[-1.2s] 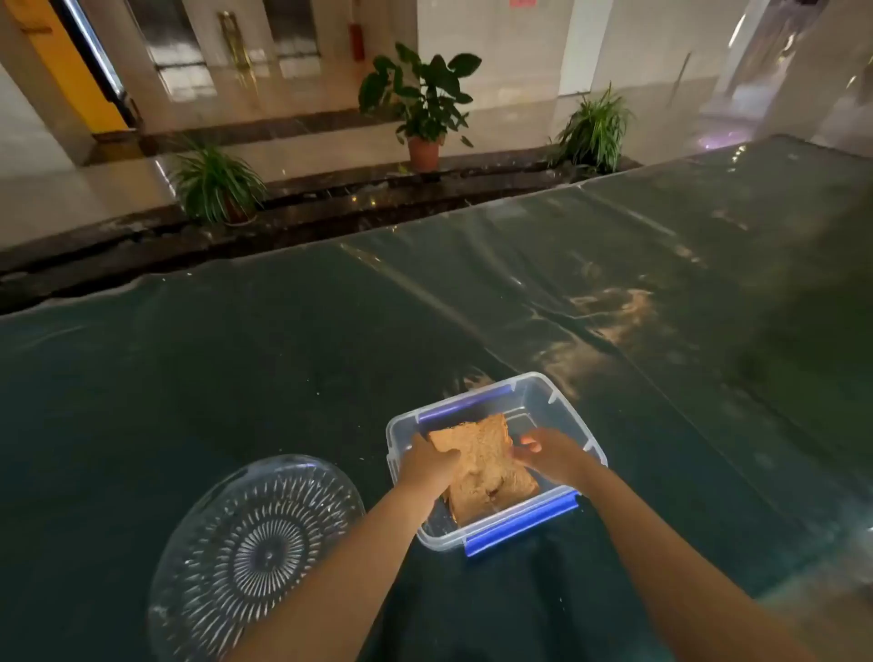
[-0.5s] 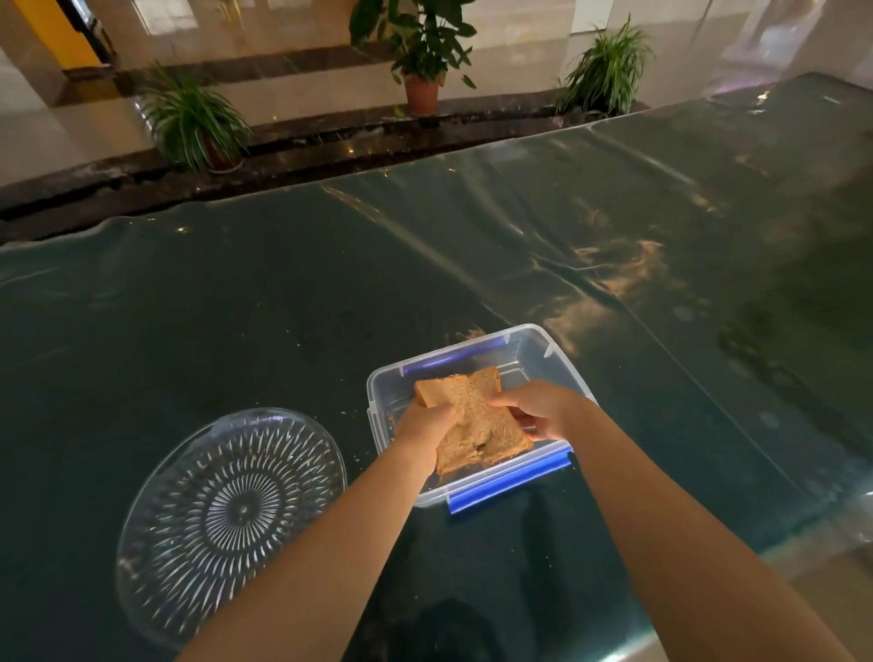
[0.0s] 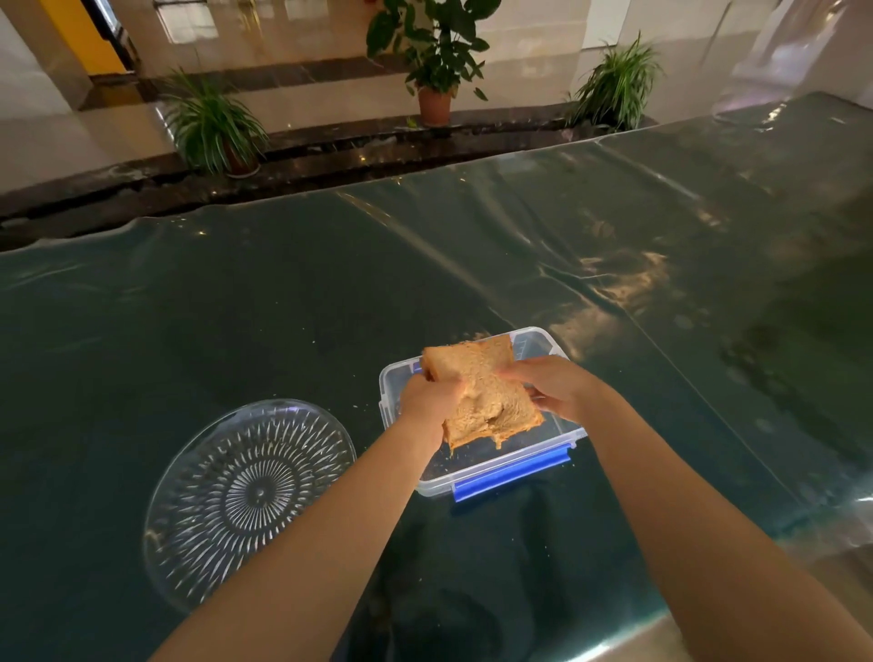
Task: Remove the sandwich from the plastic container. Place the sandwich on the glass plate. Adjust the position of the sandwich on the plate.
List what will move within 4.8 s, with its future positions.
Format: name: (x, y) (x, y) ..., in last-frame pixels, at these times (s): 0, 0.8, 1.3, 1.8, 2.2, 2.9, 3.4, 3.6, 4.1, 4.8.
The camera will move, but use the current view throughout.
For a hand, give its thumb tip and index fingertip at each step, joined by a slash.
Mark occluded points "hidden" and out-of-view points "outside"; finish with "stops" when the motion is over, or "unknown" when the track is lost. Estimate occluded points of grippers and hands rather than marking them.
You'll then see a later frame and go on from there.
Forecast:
brown bread sandwich: (480, 390) (284, 399) (233, 457) (245, 455) (247, 455) (236, 457) (238, 456) (241, 456) (238, 461) (240, 469)
left hand: (462, 375)/(442, 374) (257, 394)/(258, 387) (206, 452)/(207, 448) (214, 450)/(211, 440) (215, 448)/(211, 439) (164, 463)/(191, 472) (192, 466)/(204, 457) (196, 469)/(209, 465) (193, 473)/(205, 464) (203, 477)/(213, 466)
right hand: (494, 372)/(496, 376) (299, 377)/(314, 382) (245, 434)/(261, 438) (251, 428)/(282, 421) (254, 430)/(290, 419) (290, 411)/(302, 422) (257, 433)/(276, 442) (261, 438)/(281, 442) (264, 446)/(277, 460) (249, 461)/(260, 463)

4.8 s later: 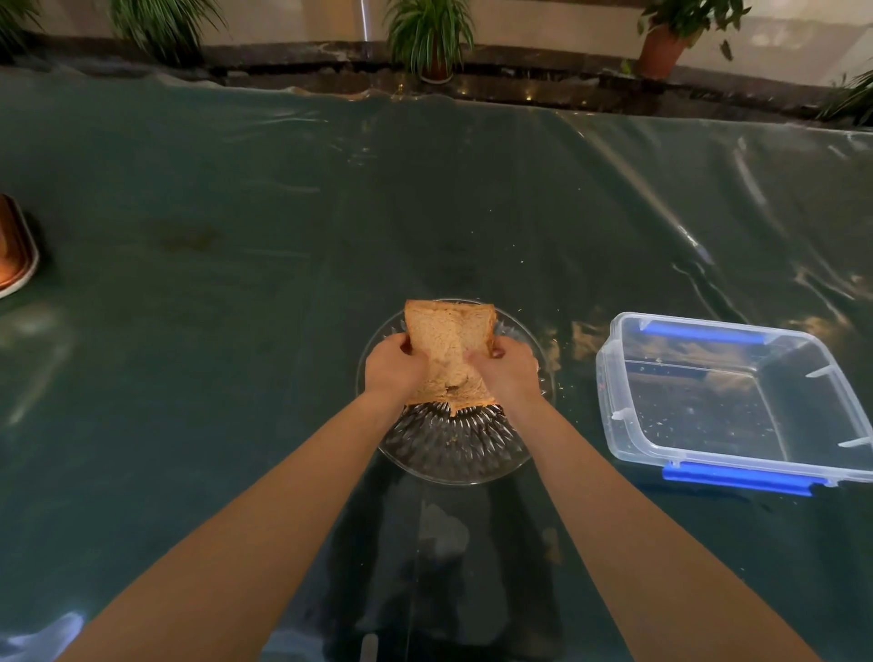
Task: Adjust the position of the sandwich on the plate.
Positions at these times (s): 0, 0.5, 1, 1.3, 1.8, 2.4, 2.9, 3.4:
brown bread sandwich: (450, 355) (451, 361) (450, 366) (449, 366) (449, 367) (450, 375) stops
left hand: (420, 348)/(423, 342) (419, 357)/(423, 348) (417, 358)/(421, 355) (417, 361)/(419, 359) (415, 365)/(413, 353) (415, 379)/(410, 358) (415, 379)/(410, 362) (410, 389)/(413, 371)
right hand: (461, 350)/(470, 356) (467, 358)/(476, 369) (463, 363)/(477, 365) (466, 365)/(483, 364) (473, 369)/(493, 349) (482, 385)/(493, 370) (479, 384)/(482, 379) (483, 384)/(488, 374)

